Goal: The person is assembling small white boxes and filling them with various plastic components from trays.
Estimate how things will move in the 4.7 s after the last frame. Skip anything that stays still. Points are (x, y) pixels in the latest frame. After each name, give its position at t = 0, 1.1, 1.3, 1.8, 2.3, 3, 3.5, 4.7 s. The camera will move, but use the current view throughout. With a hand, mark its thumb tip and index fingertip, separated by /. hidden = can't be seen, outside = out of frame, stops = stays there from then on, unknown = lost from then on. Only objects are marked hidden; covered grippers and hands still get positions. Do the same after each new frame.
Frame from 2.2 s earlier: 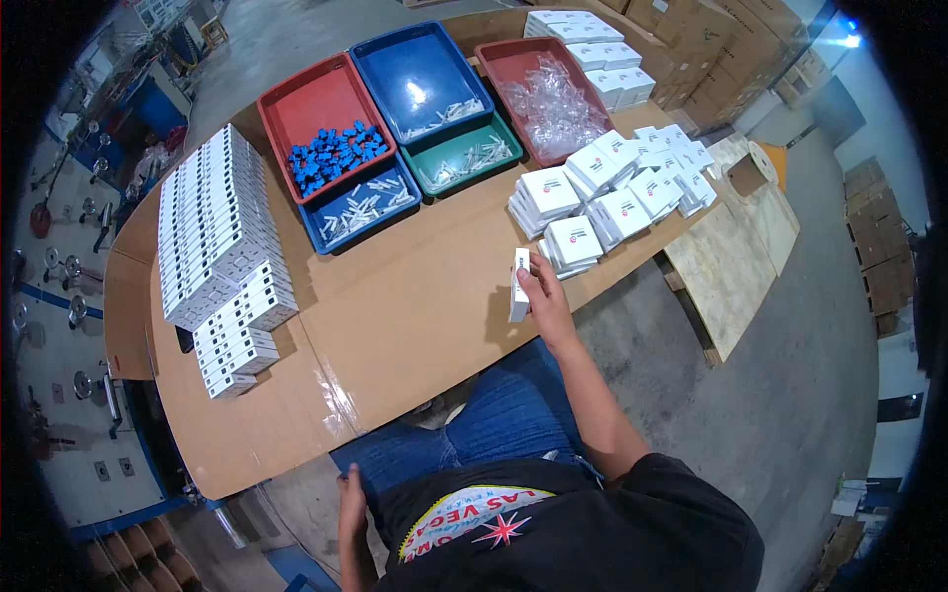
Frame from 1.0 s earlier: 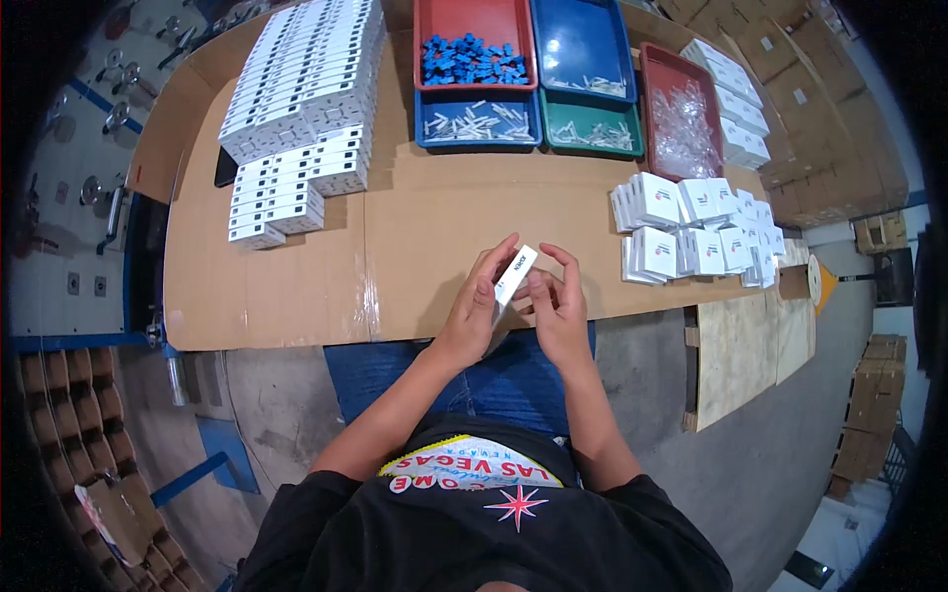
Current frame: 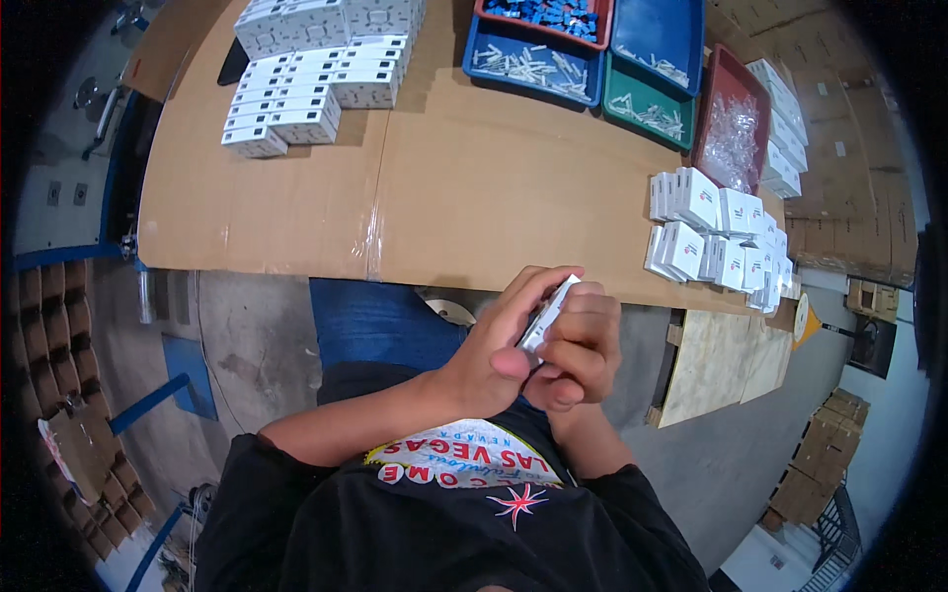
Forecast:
white plastic box base: (547, 315) (460, 354) (459, 348) (442, 304) (467, 286) (467, 293) (469, 299) (455, 289)
white square box lid: (552, 318) hidden hidden (460, 310) (478, 290) (476, 296) (478, 302) (469, 297)
left hand: (562, 361)/(573, 271) (439, 319)/(498, 303) (458, 329)/(501, 320) (393, 290)/(467, 253) (411, 298)/(455, 240) (465, 338)/(462, 247) (458, 316)/(464, 270) (416, 288)/(461, 243)
right hand: (541, 404)/(540, 344) (415, 363)/(450, 334) (414, 366)/(454, 342) (526, 280)/(542, 245) (447, 333)/(485, 250) (454, 333)/(471, 267) (463, 327)/(467, 277) (462, 323)/(488, 256)

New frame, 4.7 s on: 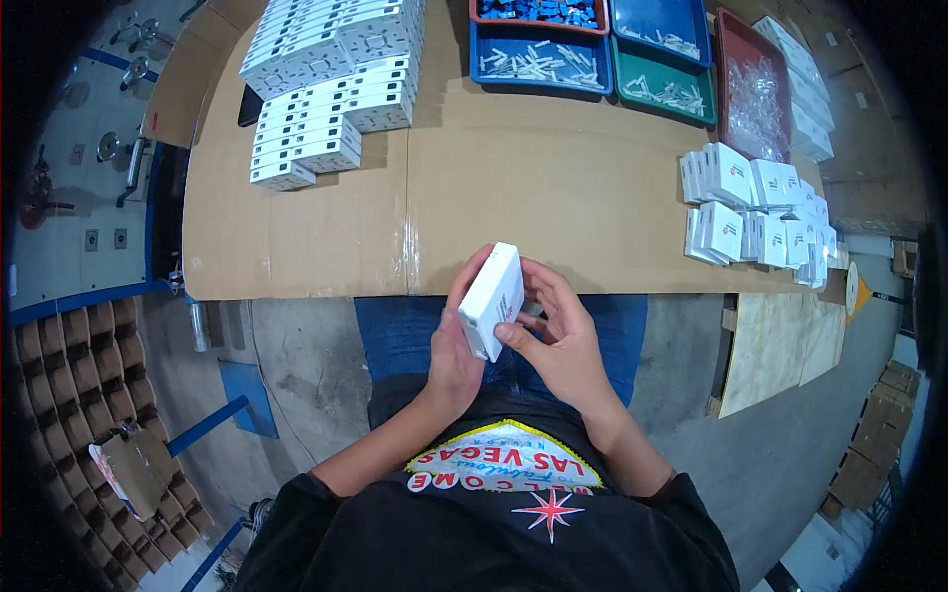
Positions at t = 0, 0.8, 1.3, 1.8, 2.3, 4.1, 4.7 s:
white plastic box base: (486, 299) (490, 373) (490, 385) (465, 308) (491, 307) (490, 286) (492, 290)
white square box lid: (501, 305) (500, 374) (503, 378) (481, 321) (503, 310) (495, 275) (497, 274)
left hand: (443, 302)/(489, 252) (501, 470)/(502, 321) (483, 478)/(504, 340) (386, 288)/(492, 263) (438, 250)/(507, 245) (457, 255)/(512, 268) (468, 254)/(523, 269)
right hand: (496, 331)/(517, 262) (496, 358)/(507, 298) (498, 370)/(511, 318) (541, 315)/(540, 314) (481, 351)/(507, 266) (556, 286)/(557, 282) (566, 284)/(565, 264)

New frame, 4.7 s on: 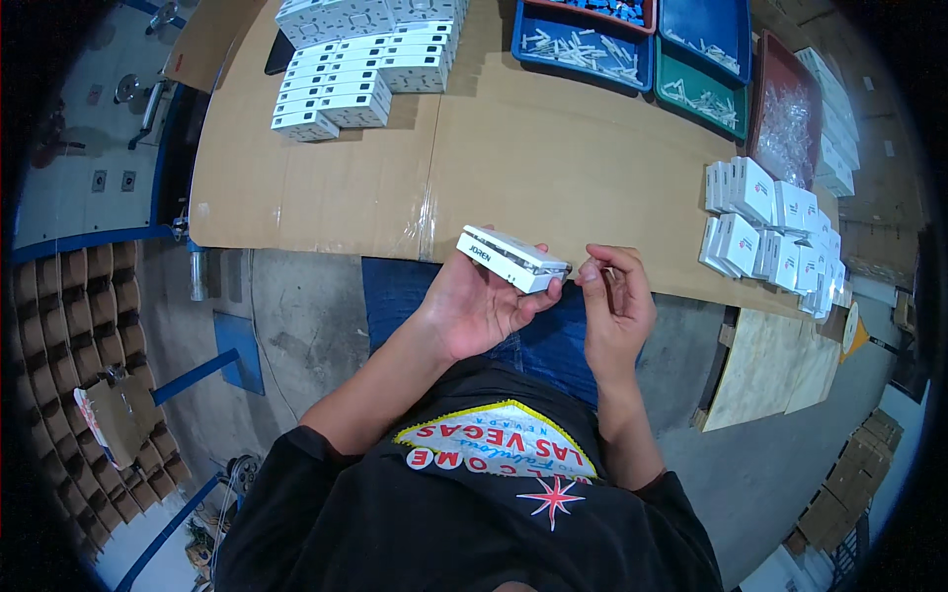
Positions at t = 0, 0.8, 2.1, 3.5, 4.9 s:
white plastic box base: (510, 263) (518, 272) (554, 278) (520, 273) (527, 299)
white square box lid: (517, 249) (526, 253) (569, 280) (535, 267) (535, 298)
left hand: (489, 224)/(544, 247) (500, 228)/(563, 252) (557, 335)/(554, 210) (478, 213)/(532, 201) (493, 224)/(558, 248)
right hand: (587, 267)/(588, 247) (603, 266)/(604, 256) (589, 281)/(584, 227) (551, 286)/(574, 216) (510, 356)/(524, 255)

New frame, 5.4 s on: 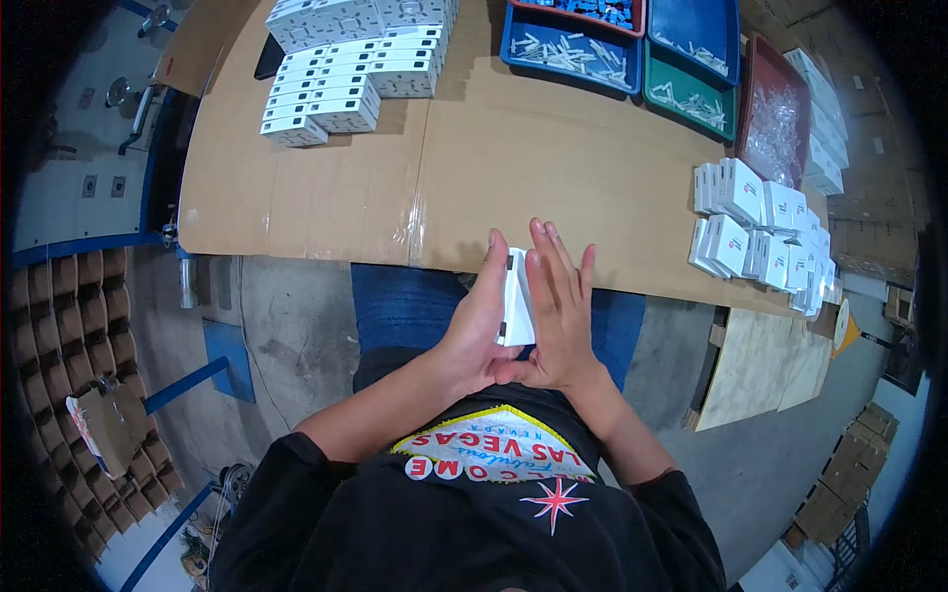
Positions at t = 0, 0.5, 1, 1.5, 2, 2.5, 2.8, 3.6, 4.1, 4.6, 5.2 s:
white plastic box base: (512, 299) (501, 281) (512, 291) (507, 303) (496, 333) (503, 306) (513, 279) (499, 282) (496, 288) (513, 277) (529, 256)
white square box lid: (521, 300) (510, 281) (521, 294) (527, 300) (519, 325) (517, 312) (524, 289) (513, 284) (511, 285) (526, 275) (545, 253)
left hand: (492, 230)/(553, 253) (486, 234)/(525, 222) (495, 325)/(513, 222) (487, 357)/(520, 245) (470, 395)/(516, 278) (501, 247)/(524, 230) (488, 289)/(532, 233) (426, 236)/(516, 216) (463, 203)/(531, 239) (489, 222)/(530, 243) (547, 281)/(518, 215)
right hand: (493, 378)/(524, 250) (492, 336)/(518, 236) (517, 290)/(528, 238) (501, 308)/(526, 253) (482, 351)/(533, 272) (497, 349)/(542, 254) (527, 340)/(562, 234) (510, 332)/(540, 227) (498, 335)/(512, 254) (522, 303)/(524, 241) (547, 282)/(549, 230)

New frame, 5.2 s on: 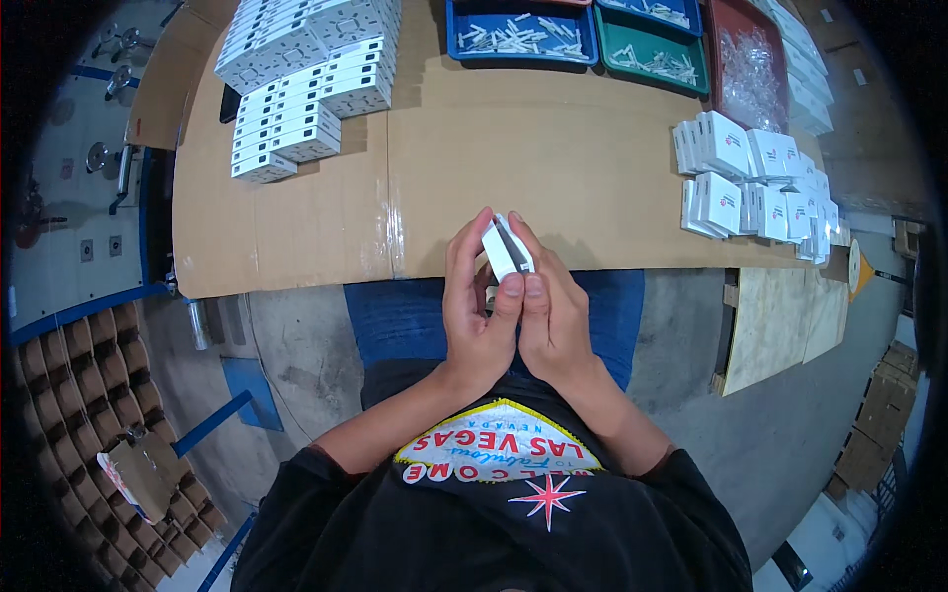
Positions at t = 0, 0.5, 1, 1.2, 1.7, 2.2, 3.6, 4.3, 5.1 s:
white plastic box base: (501, 253) (488, 266) (503, 261) (491, 263) (496, 271) (504, 277) (513, 293) (503, 260) (489, 229)
white square box lid: (517, 247) (502, 260) (517, 261) (503, 262) (503, 260) (507, 265) (517, 283) (521, 260) (503, 234)
left hand: (523, 275)/(485, 213) (469, 227)/(486, 205) (478, 242)/(497, 205) (460, 228)/(500, 210) (466, 222)/(521, 232) (475, 226)/(528, 239) (493, 246)/(538, 258) (478, 235)/(524, 234) (453, 239)/(494, 181)
right hand: (522, 276)/(517, 223) (496, 285)/(511, 209) (494, 285)/(507, 215) (493, 303)/(498, 225) (497, 319)/(490, 242) (512, 288)/(494, 240) (516, 289)/(495, 246) (499, 309)/(506, 225) (482, 286)/(517, 184)

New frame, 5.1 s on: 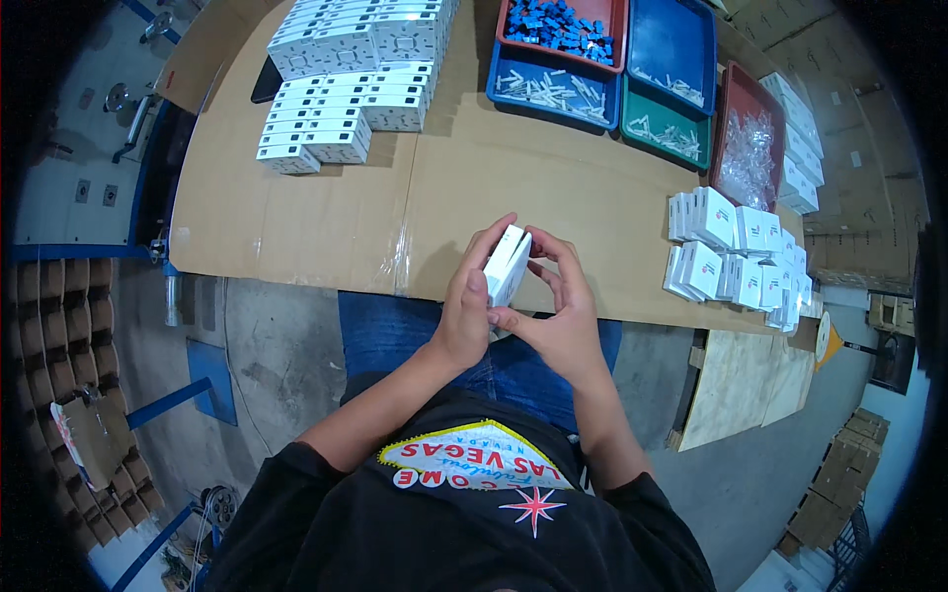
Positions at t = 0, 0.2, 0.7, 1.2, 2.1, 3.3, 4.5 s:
white plastic box base: (501, 263) (503, 265) (515, 278) (481, 269) (503, 232) (509, 204) (509, 204)
white square box lid: (514, 269) (517, 278) (523, 295) (578, 260) (572, 234) (580, 219) (580, 219)
left hand: (476, 266)/(511, 221) (466, 265)/(518, 226) (484, 265)/(528, 236) (476, 247)/(500, 235) (495, 267)/(487, 197) (489, 246)/(467, 179) (465, 255)/(449, 195)
right hand: (486, 314)/(532, 227) (487, 317)/(534, 236) (539, 242)/(547, 253) (602, 235)/(597, 262) (569, 259)/(587, 242) (575, 247)/(591, 231) (750, 175)/(751, 168)

